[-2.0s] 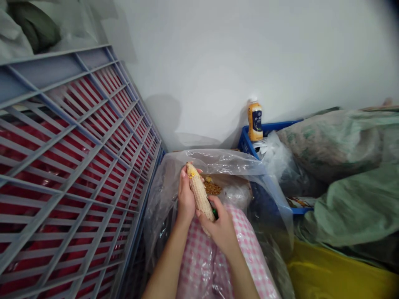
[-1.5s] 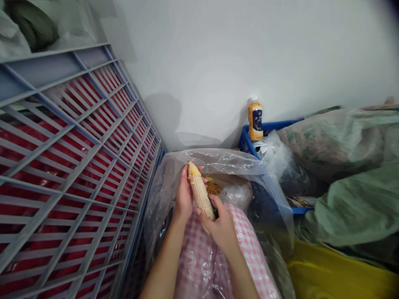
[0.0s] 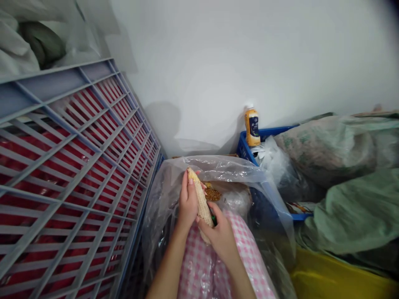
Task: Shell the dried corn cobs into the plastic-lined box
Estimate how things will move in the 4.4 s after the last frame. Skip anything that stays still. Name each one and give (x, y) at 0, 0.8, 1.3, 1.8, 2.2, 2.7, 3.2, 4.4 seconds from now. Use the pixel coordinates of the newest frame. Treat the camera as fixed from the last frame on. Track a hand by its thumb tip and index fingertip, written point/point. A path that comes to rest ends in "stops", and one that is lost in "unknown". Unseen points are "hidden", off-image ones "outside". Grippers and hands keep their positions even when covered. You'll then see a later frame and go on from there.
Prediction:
mostly shelled corn cob: (202, 203) (209, 207) (199, 203) (204, 200) (204, 200) (205, 201) (202, 200) (205, 198)
green-handled screwdriver: (214, 218) (221, 214) (216, 222) hidden hidden hidden hidden hidden
left hand: (193, 179)/(191, 169) (197, 179)/(199, 176) (190, 180)/(197, 176) (188, 176)/(192, 169) (191, 181)/(189, 169) (190, 181)/(189, 169) (188, 183)/(188, 170) (194, 176)/(197, 170)
right hand: (199, 218)/(201, 206) (209, 215)/(205, 205) (203, 220)/(204, 202) (205, 219)/(212, 201) (208, 221)/(209, 210) (209, 222)/(209, 211) (207, 221)/(207, 209) (207, 218)/(210, 204)

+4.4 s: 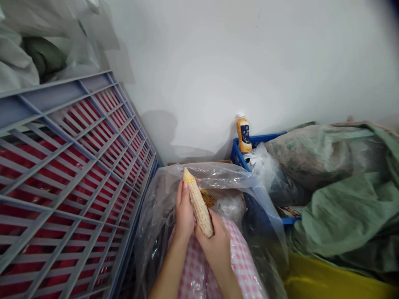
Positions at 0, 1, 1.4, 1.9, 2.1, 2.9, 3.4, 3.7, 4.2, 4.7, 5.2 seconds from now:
green-handled screwdriver: hidden hidden hidden hidden hidden (208, 233) (212, 233) (211, 234) (212, 230) (209, 226) (206, 225)
left hand: (188, 182)/(191, 177) (186, 184)/(191, 181) (187, 186)/(191, 181) (186, 187)/(186, 174) (183, 189)/(182, 176) (178, 180)/(189, 178) (187, 186)/(191, 183) (188, 187)/(189, 181) (187, 186)/(189, 175) (196, 181)/(191, 176) (193, 179)/(192, 179)
right hand: (201, 224)/(203, 210) (200, 222)/(203, 208) (199, 223)/(203, 209) (199, 222)/(204, 208) (198, 220)/(204, 208) (194, 232)/(194, 213) (197, 232)/(196, 211) (197, 232)/(195, 212) (201, 225)/(203, 206) (201, 223)/(203, 205) (199, 221)/(202, 205)

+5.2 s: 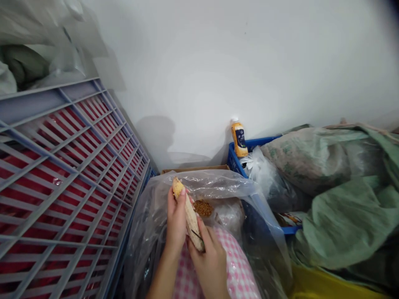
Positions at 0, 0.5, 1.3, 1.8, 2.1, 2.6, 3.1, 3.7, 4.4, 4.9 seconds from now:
left hand: (185, 191)/(184, 190) (184, 195)/(184, 185) (189, 193)/(182, 187) (187, 189)/(182, 187) (190, 196)/(183, 188) (185, 200)/(181, 183) (185, 202)/(183, 183) (184, 199)/(183, 184) (183, 201)/(182, 186) (184, 205)/(180, 186)

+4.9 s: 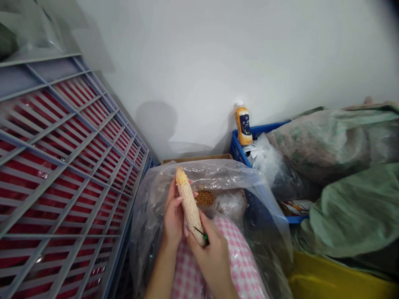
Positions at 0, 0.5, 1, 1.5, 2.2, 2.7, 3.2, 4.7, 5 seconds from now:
mostly shelled corn cob: (190, 206) (192, 210) (194, 212) (204, 209) (209, 207) (213, 208) (213, 208) (207, 205) (206, 204)
green-handled screwdriver: (204, 236) (203, 228) (225, 237) (232, 242) (236, 241) (238, 242) (238, 241) (224, 233) (220, 227)
left hand: (182, 197)/(179, 177) (186, 202)/(187, 188) (190, 202)/(188, 187) (201, 201)/(195, 186) (207, 200)/(200, 184) (210, 203)/(205, 186) (212, 203)/(206, 187) (206, 195)/(199, 183) (204, 194)/(197, 182)
right hand: (191, 232)/(195, 211) (207, 226)/(202, 211) (216, 230)/(210, 222) (229, 240)/(218, 234) (234, 240)/(224, 235) (236, 242)/(226, 236) (235, 236)/(226, 238) (228, 233)/(220, 235) (224, 230)/(215, 234)

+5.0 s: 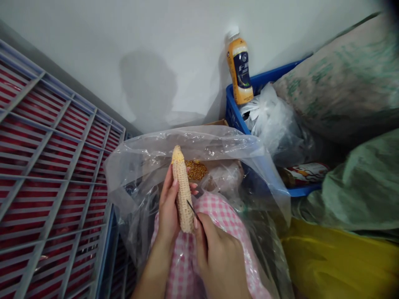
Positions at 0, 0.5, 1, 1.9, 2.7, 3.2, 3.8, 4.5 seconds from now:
mostly shelled corn cob: (183, 189) (182, 191) (183, 191) (184, 192) (184, 192) (185, 192) (187, 192) (184, 216)
green-handled screwdriver: (198, 218) (202, 224) (208, 227) (210, 231) (211, 231) (212, 232) (212, 231) (216, 268)
left hand: (177, 180)/(172, 164) (173, 181)/(168, 166) (177, 184)/(169, 166) (177, 186)/(170, 167) (179, 186)/(171, 166) (179, 188)/(171, 167) (181, 189)/(172, 168) (154, 212)/(161, 180)
right hand: (200, 224)/(193, 225) (200, 226)/(194, 220) (207, 226)/(196, 225) (209, 230)/(198, 228) (209, 230)/(199, 225) (210, 232)/(200, 230) (210, 230)/(202, 233) (189, 260)/(208, 226)

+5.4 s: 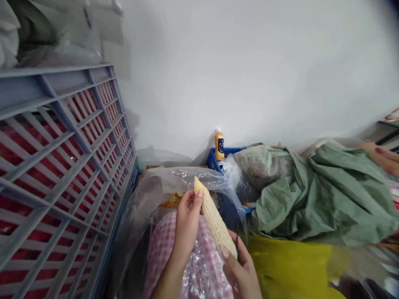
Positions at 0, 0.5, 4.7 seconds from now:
mostly shelled corn cob: (215, 221) (225, 227) hidden
green-handled screwdriver: (238, 247) (256, 262) hidden
left hand: (202, 192)/(203, 193) (205, 200)/(207, 206) unknown
right hand: (222, 247)/(223, 233) (233, 250)/(235, 233) unknown

